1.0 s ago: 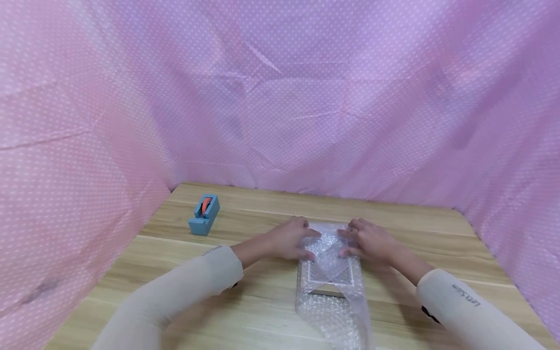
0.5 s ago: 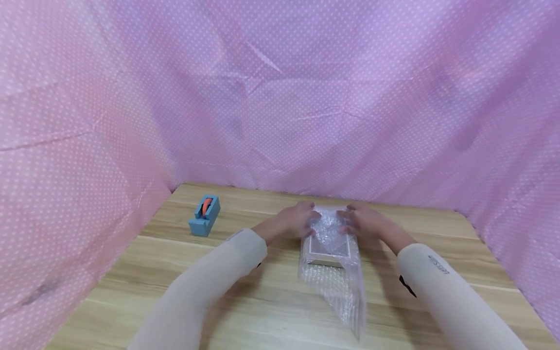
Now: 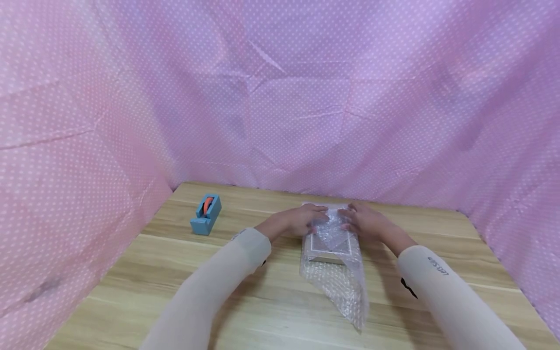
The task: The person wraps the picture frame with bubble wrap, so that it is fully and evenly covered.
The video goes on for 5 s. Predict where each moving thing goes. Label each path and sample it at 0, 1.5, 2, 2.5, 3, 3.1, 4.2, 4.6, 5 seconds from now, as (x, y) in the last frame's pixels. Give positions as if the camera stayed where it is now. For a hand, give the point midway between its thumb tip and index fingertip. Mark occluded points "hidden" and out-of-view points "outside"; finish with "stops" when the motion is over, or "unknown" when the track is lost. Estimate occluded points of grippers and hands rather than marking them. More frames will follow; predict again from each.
bubble wrap sheet: (333, 253) (331, 237) stops
left hand: (321, 227) (324, 230) (324, 232) (321, 244) (319, 242) (319, 242) (321, 242) (325, 244) (327, 252)
right hand: (340, 221) (349, 249) (351, 243) (351, 243) (354, 238) (352, 236) (339, 224) stops

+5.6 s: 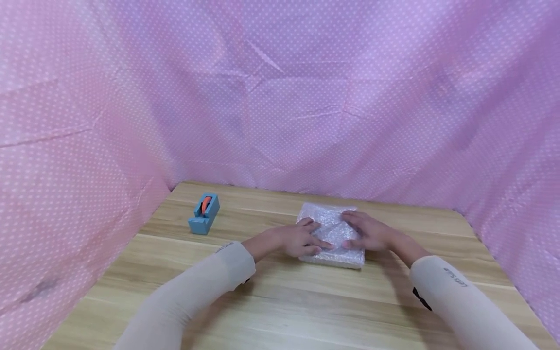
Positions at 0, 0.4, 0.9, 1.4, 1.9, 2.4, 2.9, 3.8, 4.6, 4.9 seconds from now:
white picture frame: (332, 238) (331, 241) (328, 249) stops
bubble wrap sheet: (332, 236) (331, 239) (328, 247) stops
right hand: (342, 230) (339, 233) (335, 241) stops

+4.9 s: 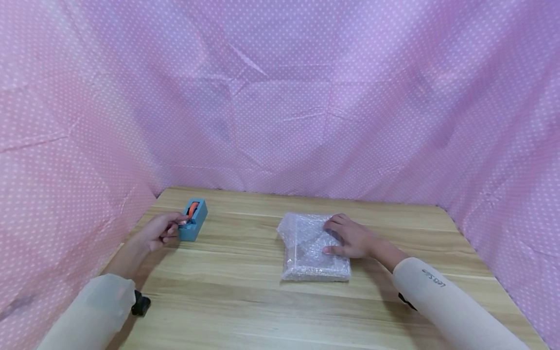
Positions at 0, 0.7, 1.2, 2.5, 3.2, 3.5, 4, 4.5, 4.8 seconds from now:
piece of clear tape: hidden hidden (186, 227) (187, 234) (193, 238) (212, 246) (253, 245) (291, 245) (300, 246)
left hand: (179, 223) (177, 227) (179, 232) (182, 242) (186, 243) (203, 249) (250, 247) (287, 245) (296, 247)

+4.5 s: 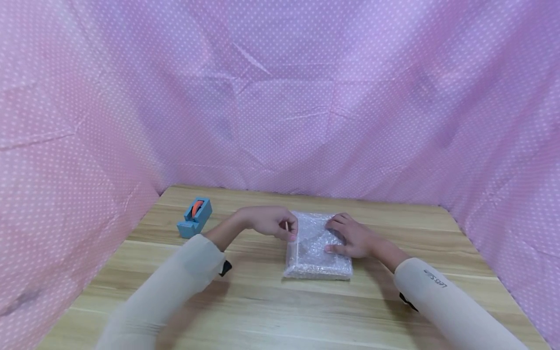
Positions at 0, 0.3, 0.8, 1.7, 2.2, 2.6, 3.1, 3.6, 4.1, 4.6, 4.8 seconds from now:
piece of clear tape: (293, 243) (302, 244) (307, 243) (319, 246) (320, 246) (319, 246) (313, 239) stops
left hand: (289, 243) (298, 245) (301, 238) (312, 244) (311, 244) (310, 243) (302, 232) (307, 234) (304, 236) (301, 233) (299, 236)

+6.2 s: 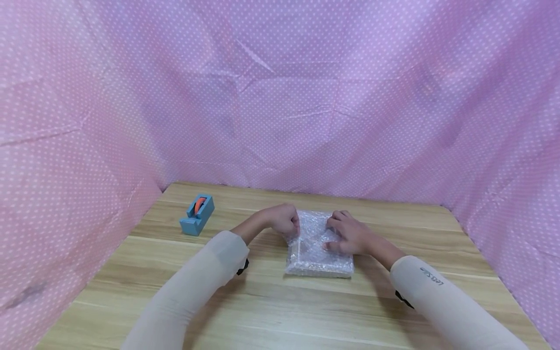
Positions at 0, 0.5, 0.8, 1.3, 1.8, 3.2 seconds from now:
left hand: (292, 236) (292, 237) (295, 236) (293, 237) (302, 245) (301, 247)

